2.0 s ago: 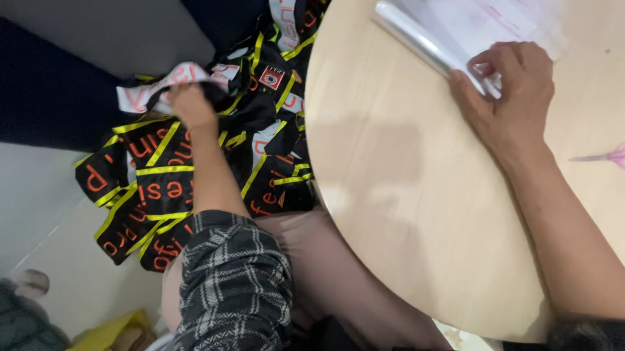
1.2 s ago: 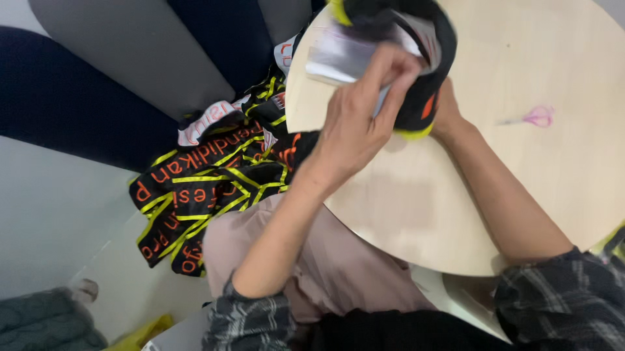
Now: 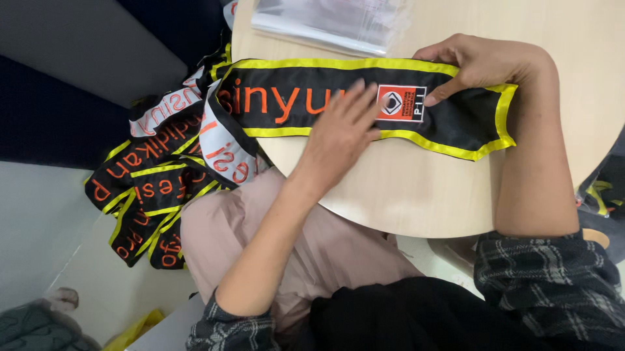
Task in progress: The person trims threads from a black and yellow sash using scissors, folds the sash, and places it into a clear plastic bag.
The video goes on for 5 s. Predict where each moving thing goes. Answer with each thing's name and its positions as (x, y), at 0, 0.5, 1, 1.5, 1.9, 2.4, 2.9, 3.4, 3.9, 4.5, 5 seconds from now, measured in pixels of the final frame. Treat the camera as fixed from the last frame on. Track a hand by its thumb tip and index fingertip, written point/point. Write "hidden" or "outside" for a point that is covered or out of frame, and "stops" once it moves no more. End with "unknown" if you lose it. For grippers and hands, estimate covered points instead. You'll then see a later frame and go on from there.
black and yellow sash: (298, 100) (280, 114) (264, 126) (261, 132) (246, 136) (244, 132) (238, 133) (239, 132) (237, 134) (236, 135) (242, 132)
small pink scissors: hidden (508, 59) (457, 54) (355, 84) (305, 86) (333, 96) (326, 101) (336, 91) (325, 109) (330, 96) (326, 93)
left hand: (375, 126)/(378, 95) (334, 116)/(355, 99) (340, 108)/(319, 77) (316, 85)/(304, 77) (302, 79)/(295, 73) (284, 71)/(288, 71) (271, 69)/(276, 66) (273, 70)/(279, 71) (270, 70)/(281, 89) (268, 71)/(279, 86) (281, 76)/(280, 65)
right hand: (428, 101)/(409, 82) (493, 72)/(505, 49) (452, 68)/(464, 56) (352, 72)/(350, 79) (328, 102)/(328, 91) (338, 106)/(365, 99) (339, 115)/(363, 103) (340, 100)/(365, 102) (336, 127)/(361, 109) (337, 104)/(366, 100) (334, 108)/(362, 105)

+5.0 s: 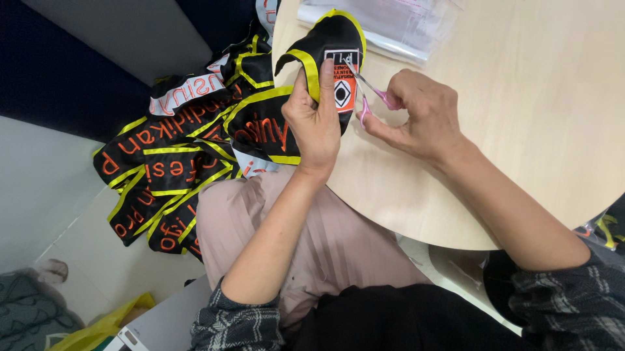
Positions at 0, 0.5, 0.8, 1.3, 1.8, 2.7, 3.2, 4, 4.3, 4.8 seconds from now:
small pink scissors: (366, 92) (377, 84) (358, 96) (362, 90) (365, 89) (363, 95) (366, 93) (402, 78) (379, 81) (378, 75)
left hand: (328, 68)/(326, 57) (325, 69)/(325, 59) (318, 68)/(314, 50) (326, 71)/(325, 57) (331, 69)/(328, 54) (326, 69)/(331, 60) (340, 76)/(340, 69) (329, 66)/(335, 64) (315, 60)/(316, 47) (318, 63)/(325, 56)
right hand: (369, 108)/(399, 108) (372, 97)/(394, 112) (361, 114)/(389, 114) (364, 108)/(393, 111) (368, 107)/(398, 108) (361, 116)/(394, 112) (369, 112)/(398, 112) (395, 80)/(412, 85) (376, 100)/(406, 92) (376, 100)/(405, 92)

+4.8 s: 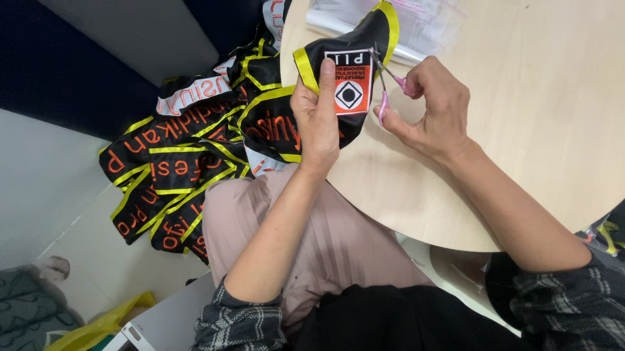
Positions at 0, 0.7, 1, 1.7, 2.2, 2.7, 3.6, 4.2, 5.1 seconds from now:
black and yellow sash: (285, 119) (289, 124) (346, 108) (392, 119) (403, 118) (365, 120) (401, 80) (419, 120) (414, 122)
small pink scissors: (385, 78) (414, 70) (493, 34) hidden hidden (432, 78) (590, 55) (541, 63) (448, 77)
left hand: (327, 65)/(334, 59) (372, 76)/(354, 98) (366, 107)/(341, 77) (347, 119)/(338, 125) (342, 128)/(328, 128) (243, 123)/(252, 111) (318, 138)/(313, 100) (349, 100)/(340, 112) (251, 145)/(263, 126)
right hand: (382, 102)/(411, 95) (404, 81)/(409, 84) (490, 39)/(501, 40) unknown

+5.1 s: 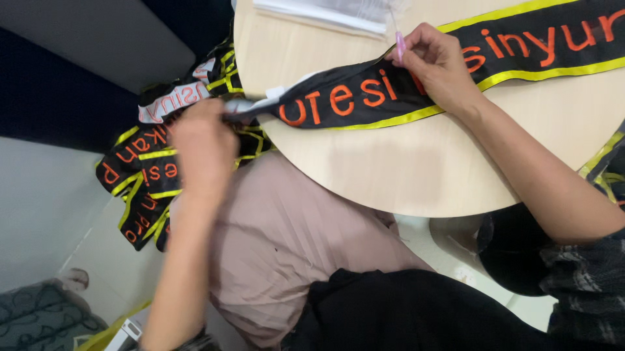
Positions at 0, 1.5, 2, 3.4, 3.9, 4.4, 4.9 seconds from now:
black and yellow sash: (371, 93) (373, 91) (374, 91) (376, 89) (397, 85) (398, 98) (401, 72)
small pink scissors: (399, 41) (383, 114) (379, 112) (365, 68) (490, 10) (380, 40) (393, 29)
left hand: (213, 137)/(223, 117) (339, 115)/(338, 110) (338, 116)/(337, 105) (389, 103)/(362, 69) (296, 111)/(268, 74) (364, 72)/(348, 73) (298, 113)/(295, 96)
right hand: (395, 51)/(401, 55) (395, 131)/(418, 114) (389, 129)/(415, 113) (373, 83)/(381, 80) (483, 9)/(486, 25) (384, 39)/(384, 50) outside/(509, 1)

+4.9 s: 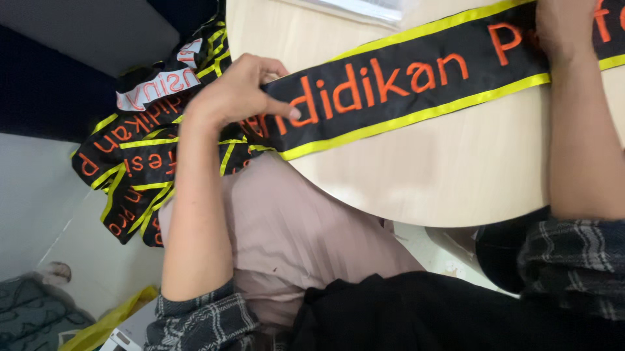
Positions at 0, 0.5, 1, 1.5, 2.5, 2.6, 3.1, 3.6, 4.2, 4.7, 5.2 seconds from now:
black and yellow sash: (415, 76) (430, 73) (418, 84) (423, 94) (420, 94) (419, 93) (419, 93) (416, 93) (417, 93) (416, 93) (417, 83)
small pink scissors: (410, 28) (425, 15) (417, 66) (425, 74) (420, 92) (419, 91) (412, 94) (420, 87) (417, 94) (422, 87) (440, 62)
left hand: (301, 119)/(298, 99) (300, 93)/(314, 50) (371, 98)/(363, 82) (373, 84)/(371, 87) (358, 80)/(370, 86) (353, 81)/(369, 86) (355, 78)/(366, 86) (370, 84)/(370, 83) (372, 77)/(366, 87) (366, 65)/(360, 75) (298, 38)/(308, 32)
right hand: outside/(537, 1) (416, 25)/(419, 35) (427, 83)/(444, 67) (443, 91)/(456, 77) (441, 107)/(455, 88) (441, 106)/(454, 89) (430, 109)/(448, 91) (438, 102)/(453, 90) (437, 108)/(455, 91) (435, 100)/(456, 94) (451, 81)/(478, 72)

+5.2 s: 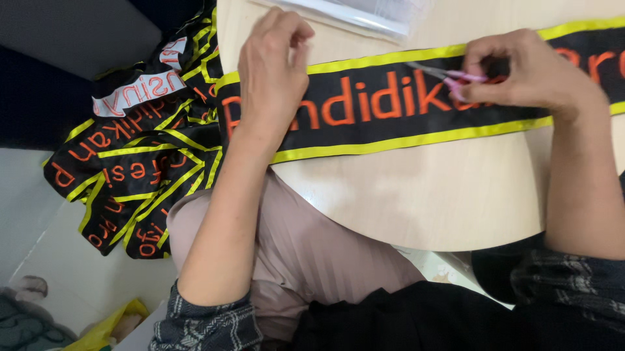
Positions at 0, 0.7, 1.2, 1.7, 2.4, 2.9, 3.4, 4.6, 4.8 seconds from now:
black and yellow sash: (420, 98) (416, 92) (417, 91) (414, 92) (416, 93) (418, 93) (416, 91) (423, 83) (420, 82)
small pink scissors: (444, 76) (423, 81) (411, 82) (424, 90) (421, 90) (415, 91) (424, 74) (437, 85) (433, 84)
left hand: (297, 50)/(308, 44) (361, 89)/(360, 78) (360, 88)/(362, 77) (363, 88)/(373, 81) (346, 84)/(368, 86) (347, 83)/(369, 86) (333, 29)/(339, 41) (315, 101)/(344, 94) (315, 100)/(343, 95)
right hand: (455, 97)/(483, 89) (441, 97)/(451, 69) (431, 95)/(443, 71) (442, 104)/(454, 84) (441, 103)/(453, 86) (431, 105)/(447, 89) (437, 84)/(452, 76) (450, 107)/(475, 84) (447, 106)/(472, 83)

